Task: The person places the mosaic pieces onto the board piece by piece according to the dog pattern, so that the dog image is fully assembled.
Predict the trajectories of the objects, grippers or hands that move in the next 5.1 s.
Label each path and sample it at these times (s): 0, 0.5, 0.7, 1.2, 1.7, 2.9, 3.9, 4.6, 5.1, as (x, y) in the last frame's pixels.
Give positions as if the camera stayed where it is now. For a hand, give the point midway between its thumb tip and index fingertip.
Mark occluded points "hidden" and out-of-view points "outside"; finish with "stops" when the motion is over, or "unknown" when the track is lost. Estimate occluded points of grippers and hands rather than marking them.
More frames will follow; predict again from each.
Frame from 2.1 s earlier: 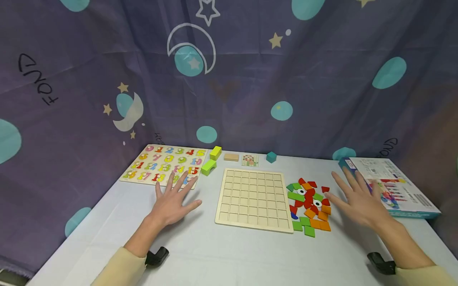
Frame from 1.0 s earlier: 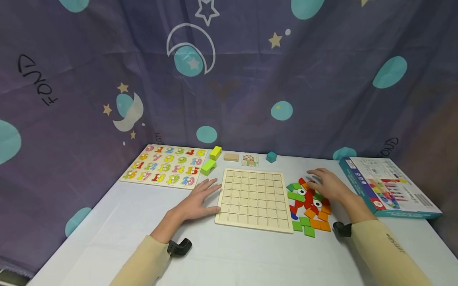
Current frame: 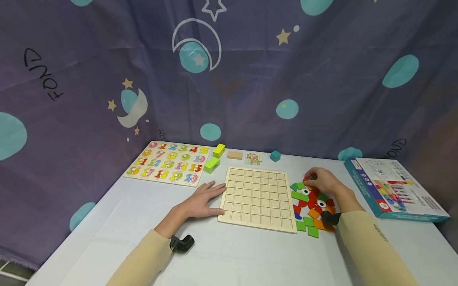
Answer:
red quarter-circle mosaic piece: (306, 180) (305, 178) (296, 176) (271, 170) (252, 168) (242, 173) stops
right hand: (312, 181) (311, 176) (304, 172) (278, 166) (260, 165) (248, 170) (246, 172) (255, 162) (274, 163)

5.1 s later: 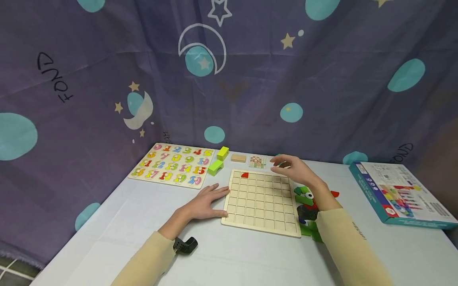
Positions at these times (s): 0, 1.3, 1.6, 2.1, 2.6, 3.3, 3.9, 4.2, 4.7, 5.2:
orange square mosaic piece: hidden hidden (316, 189) (317, 190) (303, 183) (271, 177) (257, 177) (253, 174) stops
right hand: (278, 166) (313, 188) (320, 191) (321, 190) (308, 181) (276, 174) (262, 173) stops

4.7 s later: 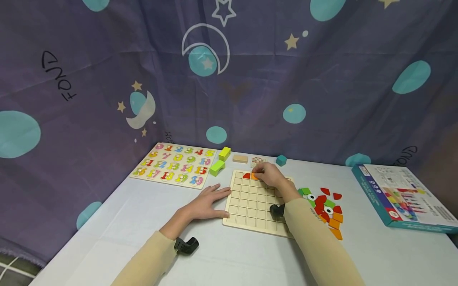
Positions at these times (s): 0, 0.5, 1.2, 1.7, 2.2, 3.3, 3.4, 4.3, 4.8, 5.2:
red quarter-circle mosaic piece: (337, 196) (337, 196) (337, 196) (337, 196) (337, 196) (336, 194) (336, 194) (313, 183) (282, 178) (268, 176)
right hand: (260, 175) (263, 175) (301, 176) (334, 186) (344, 194) (345, 198) (344, 197) (318, 184) (288, 177) (275, 175)

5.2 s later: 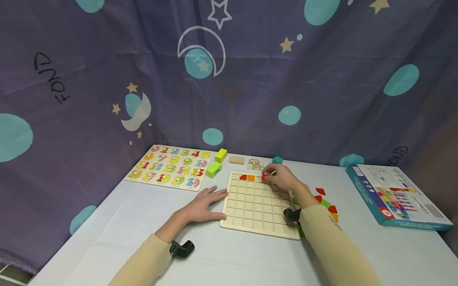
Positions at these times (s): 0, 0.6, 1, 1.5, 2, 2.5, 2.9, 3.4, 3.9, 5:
red quarter-circle mosaic piece: (321, 191) (321, 191) (321, 191) (321, 191) (321, 191) (321, 191) (321, 191) (321, 192) (320, 191) (313, 183)
right hand: (271, 176) (264, 177) (263, 178) (266, 178) (283, 178) (309, 185) (322, 191) (326, 196) (329, 193) (316, 182)

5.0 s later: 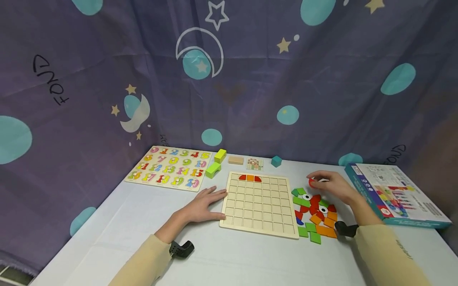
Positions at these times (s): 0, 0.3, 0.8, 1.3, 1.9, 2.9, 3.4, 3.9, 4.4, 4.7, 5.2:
red quarter-circle mosaic piece: (312, 182) (299, 179) (271, 177) (250, 179) (237, 181) (232, 183) stops
right hand: (315, 181) (303, 178) (276, 177) (257, 180) (244, 180) (240, 183) (254, 179) (278, 179) (298, 183) (304, 188) (306, 193)

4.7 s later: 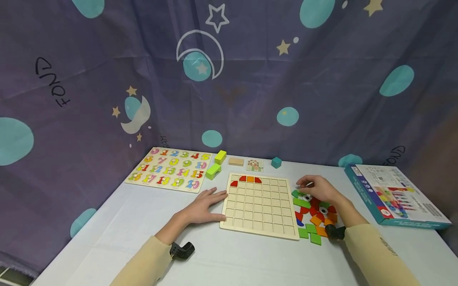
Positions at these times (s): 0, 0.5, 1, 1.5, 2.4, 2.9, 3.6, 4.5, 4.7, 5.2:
green square mosaic piece: (301, 192) (301, 191) (299, 187) (266, 185) (235, 188) stops
right hand: (304, 189) (306, 194) (304, 187) (272, 182) (240, 187) (238, 189) (265, 182) (311, 197) (310, 201) (304, 214)

